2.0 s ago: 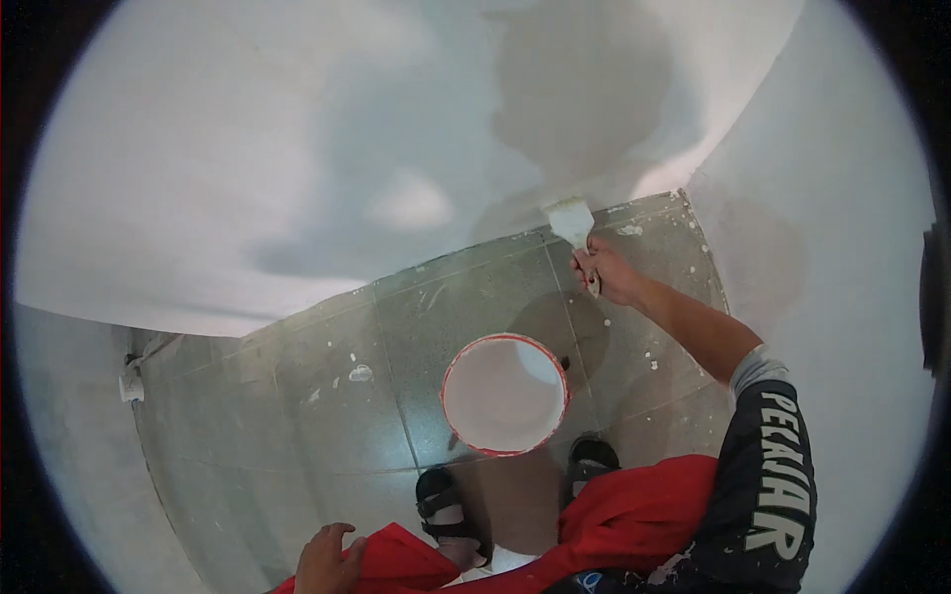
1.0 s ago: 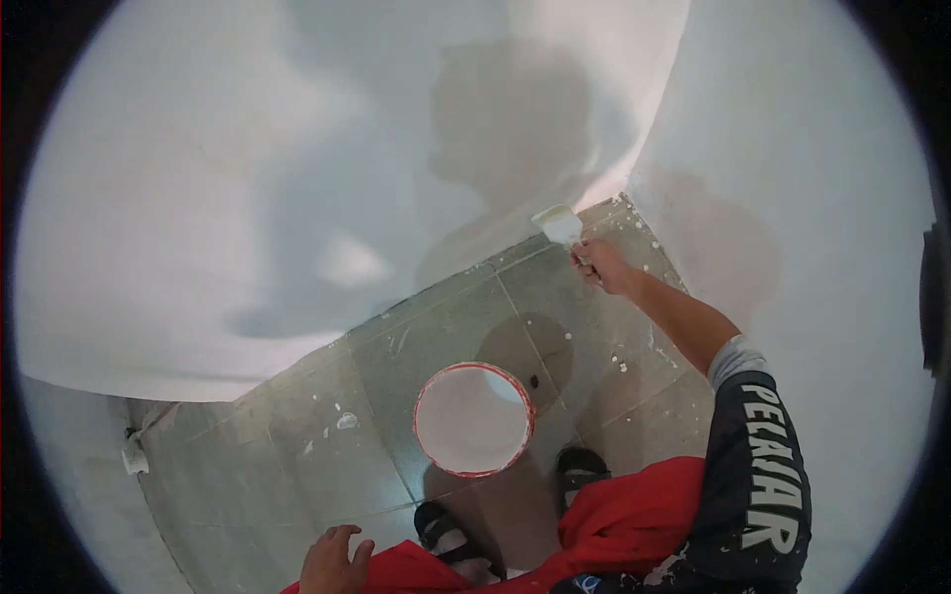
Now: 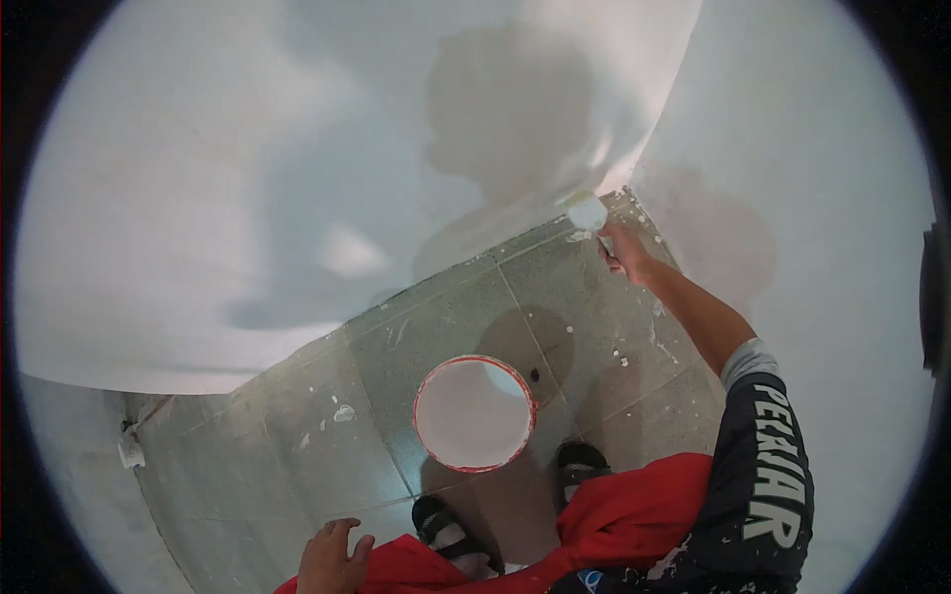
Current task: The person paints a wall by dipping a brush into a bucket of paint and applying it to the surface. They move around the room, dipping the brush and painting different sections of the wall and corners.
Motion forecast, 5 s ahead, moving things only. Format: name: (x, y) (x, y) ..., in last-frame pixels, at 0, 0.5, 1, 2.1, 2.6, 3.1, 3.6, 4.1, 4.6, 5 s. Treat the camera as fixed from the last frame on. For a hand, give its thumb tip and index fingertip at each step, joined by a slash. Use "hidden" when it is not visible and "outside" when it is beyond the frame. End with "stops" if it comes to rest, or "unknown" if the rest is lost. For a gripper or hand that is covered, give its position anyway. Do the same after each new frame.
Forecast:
white paint-covered brush: (591, 221) (613, 171) (592, 190) (601, 166) (603, 215) (685, 85) (629, 157) (641, 109) (610, 214) (521, 323)
left hand: (371, 538)/(358, 524) (370, 535)/(356, 520) (367, 540)/(352, 523) (368, 540)/(352, 523) (368, 545)/(351, 526) (372, 535)/(356, 519) (375, 534)/(359, 519) (385, 526)/(369, 512) (379, 537)/(363, 519) (405, 564)/(393, 557)
right hand: (603, 225)/(604, 237) (628, 186)/(622, 203) (601, 199)/(600, 210) (616, 183)/(606, 198) (609, 217)/(606, 223) (697, 108)/(677, 116) (637, 155)/(636, 169) (653, 120)/(636, 132) (615, 223)/(616, 240) (521, 345)/(534, 351)

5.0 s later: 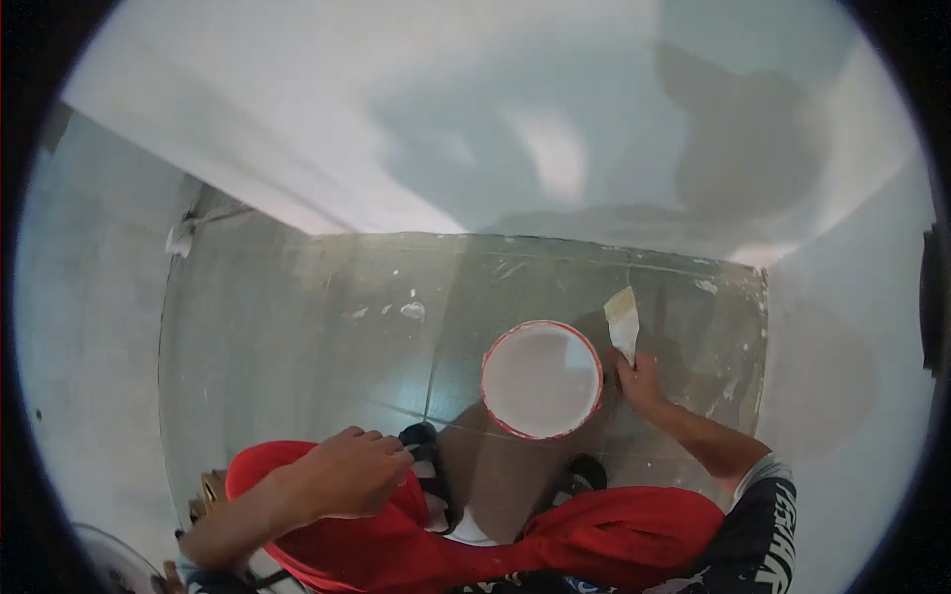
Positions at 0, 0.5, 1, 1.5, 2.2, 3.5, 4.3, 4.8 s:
white paint-covered brush: (624, 328) (602, 314) (594, 307) (514, 317) (504, 360) (299, 403) (350, 385) (349, 382)
white paint bucket with red rim: (542, 379) (549, 380) (548, 380) (459, 390) (413, 401) (338, 390) stops
left hand: (401, 479)/(393, 465) (388, 470)/(378, 452) (339, 453)/(335, 432) (261, 408)/(266, 385) (259, 345)/(265, 330) (205, 366)/(217, 360) stops
right hand: (613, 347)/(619, 359) (596, 340)/(598, 338) (606, 326)/(585, 336) (509, 343)/(508, 354) (488, 376)/(488, 386) (282, 419)/(301, 425) (345, 400)/(357, 397) (345, 401)/(355, 395)

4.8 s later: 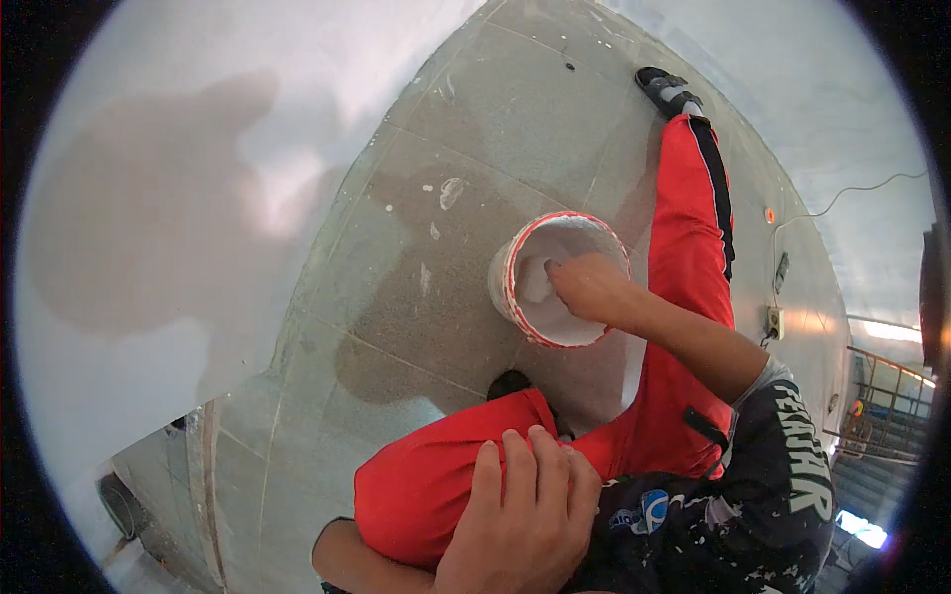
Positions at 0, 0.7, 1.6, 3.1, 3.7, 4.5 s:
white paint-covered brush: (539, 278) (605, 272) (623, 264) (278, 49) hidden outside
left hand: (579, 506)/(572, 452) (580, 503)/(571, 458) (578, 503)/(570, 458) (598, 433)/(570, 413) (561, 430)/(521, 413) (621, 354)/(604, 340)
right hand: (571, 284)/(561, 269) (645, 274)/(649, 277) (653, 268)/(648, 302) (358, 17)/(366, 78) unknown

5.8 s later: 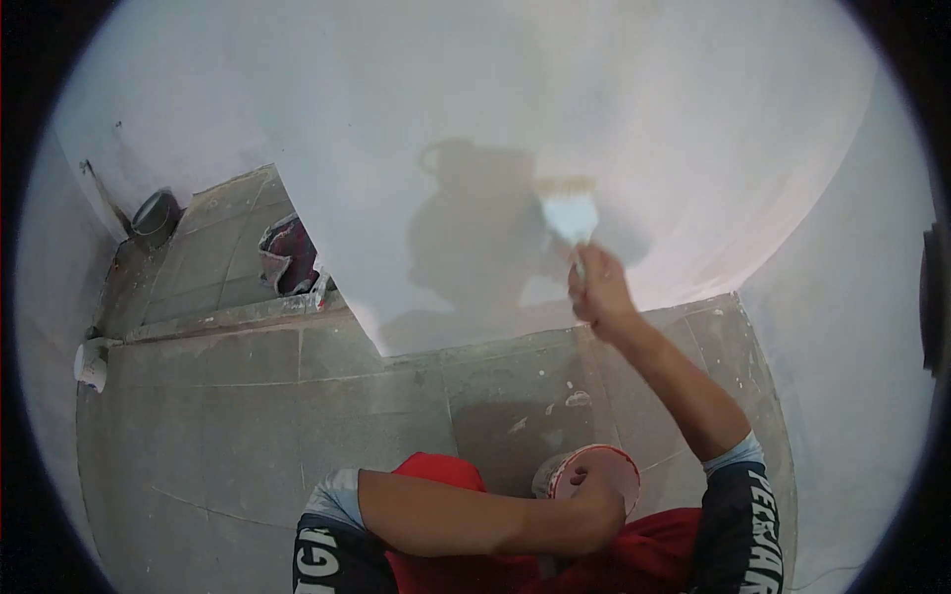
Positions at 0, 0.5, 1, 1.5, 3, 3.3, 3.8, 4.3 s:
white paint-covered brush: (572, 220) (578, 183) (526, 278) (559, 114) (551, 316) (638, 187) (611, 254) (606, 329)
left hand: (576, 536)/(583, 520) (579, 536)/(583, 523) (574, 536)/(582, 517) (581, 533)/(584, 521) (582, 537)/(589, 521) (588, 532)/(585, 519) (582, 518)/(578, 510) (596, 522)/(586, 504)
right hand: (579, 239)/(574, 259) (595, 195)/(592, 217) (535, 292)/(534, 306) (570, 147)/(560, 180) (557, 314)/(559, 329) (658, 196)/(653, 212) (615, 271)/(611, 292) (614, 331)/(618, 349)

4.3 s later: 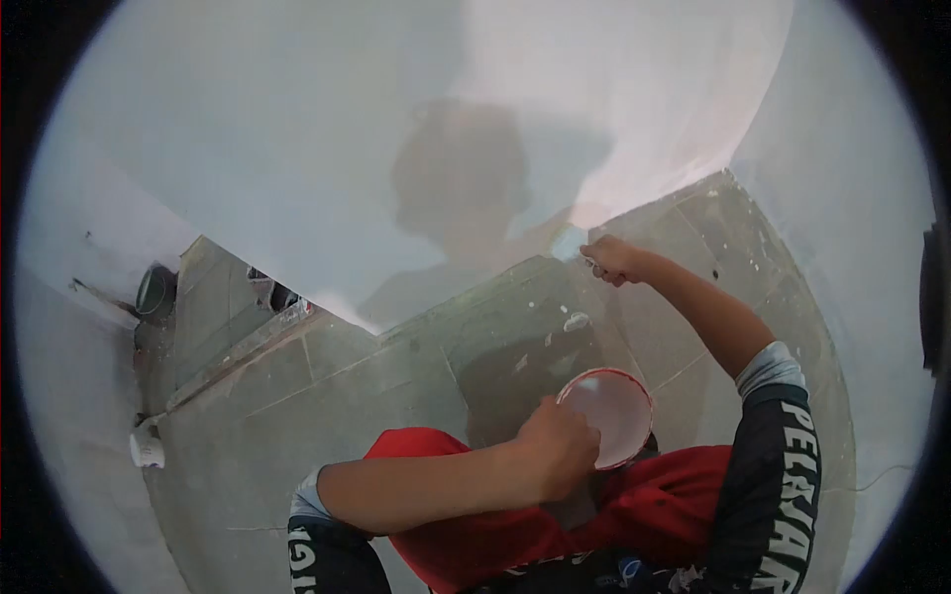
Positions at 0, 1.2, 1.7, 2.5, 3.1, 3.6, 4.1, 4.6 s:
white paint-covered brush: (571, 245) (513, 349) (622, 312) (583, 355) (528, 427) (511, 448) (504, 437) (502, 437)
white paint bucket with red rim: (603, 417) (603, 417) (603, 417) (553, 445) (519, 453) stops
left hand: (583, 466)/(570, 445) (504, 439)/(479, 423) (435, 500)/(410, 494) (356, 480)/(345, 465) (431, 498)/(420, 479) (423, 491)/(410, 475) stops
right hand: (579, 245)/(590, 262) (541, 350)/(536, 338) (623, 334)/(625, 333) (586, 380)/(587, 392) (558, 446)/(563, 424) (526, 473)/(530, 467) (517, 464)/(520, 459) (519, 466)/(520, 457)

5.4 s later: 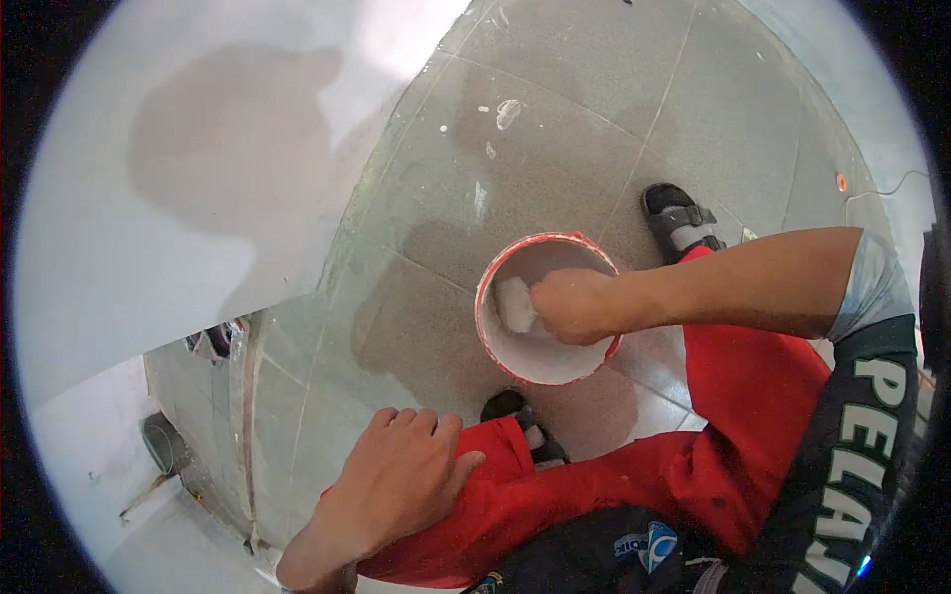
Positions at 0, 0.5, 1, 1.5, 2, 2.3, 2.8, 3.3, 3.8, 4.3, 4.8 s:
white paint-covered brush: (519, 304) (519, 309) (541, 304) (582, 278) (413, 224) (266, 317) (234, 342) (172, 372) (208, 339) (231, 328) (124, 392)
left hand: (476, 457)/(443, 442) (471, 462)/(437, 447) (464, 463)/(431, 451) (465, 465)/(434, 446) (487, 494)/(471, 480) (497, 505)/(482, 483) (474, 583)/(438, 562) (468, 585)/(449, 556) (472, 576)/(453, 557) (449, 593)/(432, 573) outside/(421, 574)
right hand: (557, 323)/(563, 313) (564, 319)/(571, 311) (567, 302)/(597, 282) (627, 268)/(651, 265) (455, 230)/(482, 231) (290, 320)/(313, 322) (252, 349)/(262, 358) (194, 383)/(209, 390) (226, 350)/(238, 355) (251, 339)/(264, 347) (140, 400)/(155, 406)

